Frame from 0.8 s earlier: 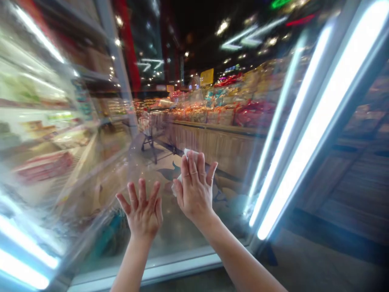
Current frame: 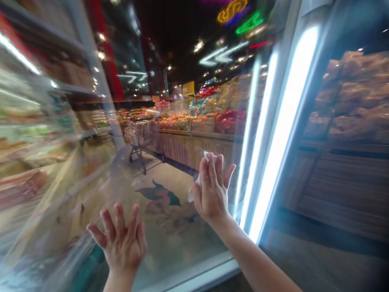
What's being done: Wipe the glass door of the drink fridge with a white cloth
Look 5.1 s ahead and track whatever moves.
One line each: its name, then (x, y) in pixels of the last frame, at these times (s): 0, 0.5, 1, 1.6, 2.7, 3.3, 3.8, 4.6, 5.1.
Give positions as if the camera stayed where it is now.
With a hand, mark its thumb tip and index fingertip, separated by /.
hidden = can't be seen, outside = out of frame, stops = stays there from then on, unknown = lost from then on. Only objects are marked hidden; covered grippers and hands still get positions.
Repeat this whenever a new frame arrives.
white cloth: (203, 172) (184, 196) (167, 227) (187, 180) (168, 214) (165, 214) (186, 226) (234, 190) (231, 178)
left hand: (140, 221)/(136, 209) (140, 222)/(138, 209) (141, 221)/(138, 207) (141, 223)/(137, 208) (141, 221)/(136, 208) (141, 221)/(136, 208) (141, 223)/(136, 210) (184, 211)/(185, 192) (164, 210)/(165, 192)
right hand: (196, 189)/(204, 171) (179, 204)/(183, 188) (162, 223)/(159, 209) (180, 199)/(183, 181) (165, 220)/(164, 206) (163, 219)/(160, 204) (184, 220)/(183, 206) (227, 198)/(242, 182) (222, 192)/(239, 175)

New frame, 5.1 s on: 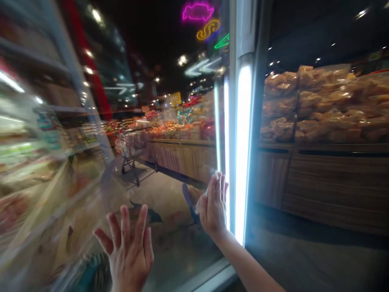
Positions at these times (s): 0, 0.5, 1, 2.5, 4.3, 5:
white cloth: (208, 191) (121, 223) (59, 178) (54, 242) (102, 204) (112, 61)
left hand: (147, 230)/(144, 213) (89, 223)/(64, 206) (39, 229)/outside (58, 261)/(22, 258) unknown
right hand: (203, 204)/(213, 188) (136, 217)/(109, 212) (73, 199)/(33, 185) (77, 246)/(38, 242) (113, 220)/(92, 208) (119, 96)/(94, 29)

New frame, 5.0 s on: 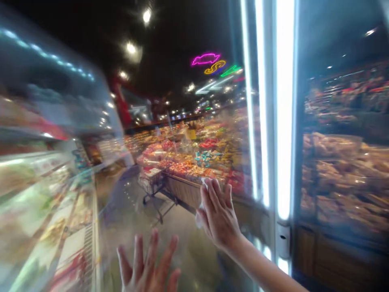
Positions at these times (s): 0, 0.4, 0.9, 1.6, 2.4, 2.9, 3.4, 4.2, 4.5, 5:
white cloth: (204, 200) (210, 164) (213, 151) (182, 97) (106, 117) (85, 140) (168, 101) (180, 103) (179, 89) (183, 93)
left hand: (171, 254)/(176, 235) (181, 223)/(184, 201) (191, 187)/(201, 160) (154, 161)/(154, 127) (105, 185)/(81, 156) (101, 202)/(79, 178) (112, 204)/(97, 176) (202, 132)/(203, 94) (203, 126)/(210, 89) (204, 131)/(214, 97)
right hand: (203, 215)/(205, 199) (206, 184)/(212, 160) (205, 173)/(210, 146) (180, 129)/(167, 95) (120, 148)/(89, 108) (108, 161)/(70, 131) (164, 130)/(156, 93) (215, 124)/(231, 79) (222, 119)/(244, 75) (227, 118)/(246, 76)

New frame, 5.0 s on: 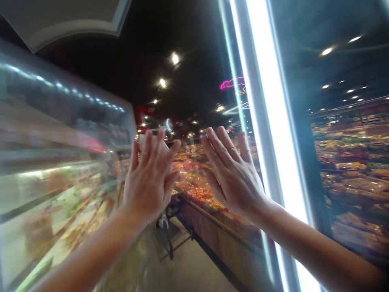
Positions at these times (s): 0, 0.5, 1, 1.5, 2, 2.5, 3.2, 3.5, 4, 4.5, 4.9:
white cloth: (150, 144) (129, 215) (89, 212) (36, 191) (16, 207) (65, 211) (128, 154) (159, 210) (126, 202) (94, 226) (57, 263)
left hand: (176, 179)/(180, 149) (151, 231)/(152, 205) (114, 231)/(109, 209) (57, 212)/(39, 188) (41, 223)/(14, 200) (90, 234)/(73, 210) (156, 192)/(156, 163) (175, 238)/(187, 212) (147, 232)/(151, 208) (116, 246)/(99, 226) (76, 271)/(57, 251)
right hand: (204, 168)/(206, 134) (160, 223)/(162, 191) (158, 224)/(166, 195) (131, 226)/(129, 201) (134, 227)/(132, 205) (155, 226)/(146, 204) (192, 199)/(192, 172) (195, 200)/(194, 173) (195, 201)/(196, 175) (156, 244)/(157, 220) (118, 277)/(118, 256)

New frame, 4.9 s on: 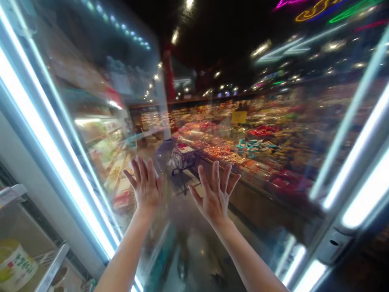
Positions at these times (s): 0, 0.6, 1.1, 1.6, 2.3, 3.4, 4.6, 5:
white cloth: (148, 173) (116, 189) (100, 175) (130, 188) (194, 140) (238, 122) (118, 111) (89, 108)
left hand: (159, 180)/(149, 165) (128, 191)/(115, 179) (116, 184)/(98, 171) (144, 186)/(131, 172) (212, 158)/(209, 135) (255, 151)/(269, 123) (137, 132)/(125, 105) (112, 129)/(93, 104)
right hand: (190, 185)/(202, 169) (165, 188)/(168, 174) (163, 186)/(165, 172) (180, 179)/(187, 163) (244, 171)/(268, 151) (275, 158)/(303, 134) (188, 123)/(190, 92) (183, 122)/(183, 91)

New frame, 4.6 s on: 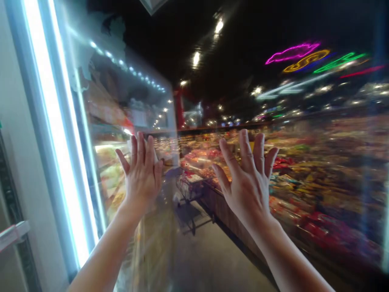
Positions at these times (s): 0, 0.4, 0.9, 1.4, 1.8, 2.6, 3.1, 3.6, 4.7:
white cloth: (145, 151) (117, 146) (180, 137) (256, 173) (290, 167) (242, 198) (184, 213) (162, 267) (265, 231)
left hand: (160, 170)/(153, 146) (135, 166)/(122, 143) (202, 166)/(202, 137) (272, 187)/(296, 157) (309, 187)/(336, 157) (257, 213)/(271, 190) (201, 237)/(202, 220) (171, 256)/(170, 243) (278, 246)/(293, 224)
right hand: (216, 166)/(223, 140) (211, 165)/(216, 139) (242, 169)/(247, 143) (301, 169)/(321, 138) (354, 162)/outside (281, 209)/(309, 179) (228, 240)/(248, 223) (212, 246)/(224, 235) (300, 249)/(328, 232)

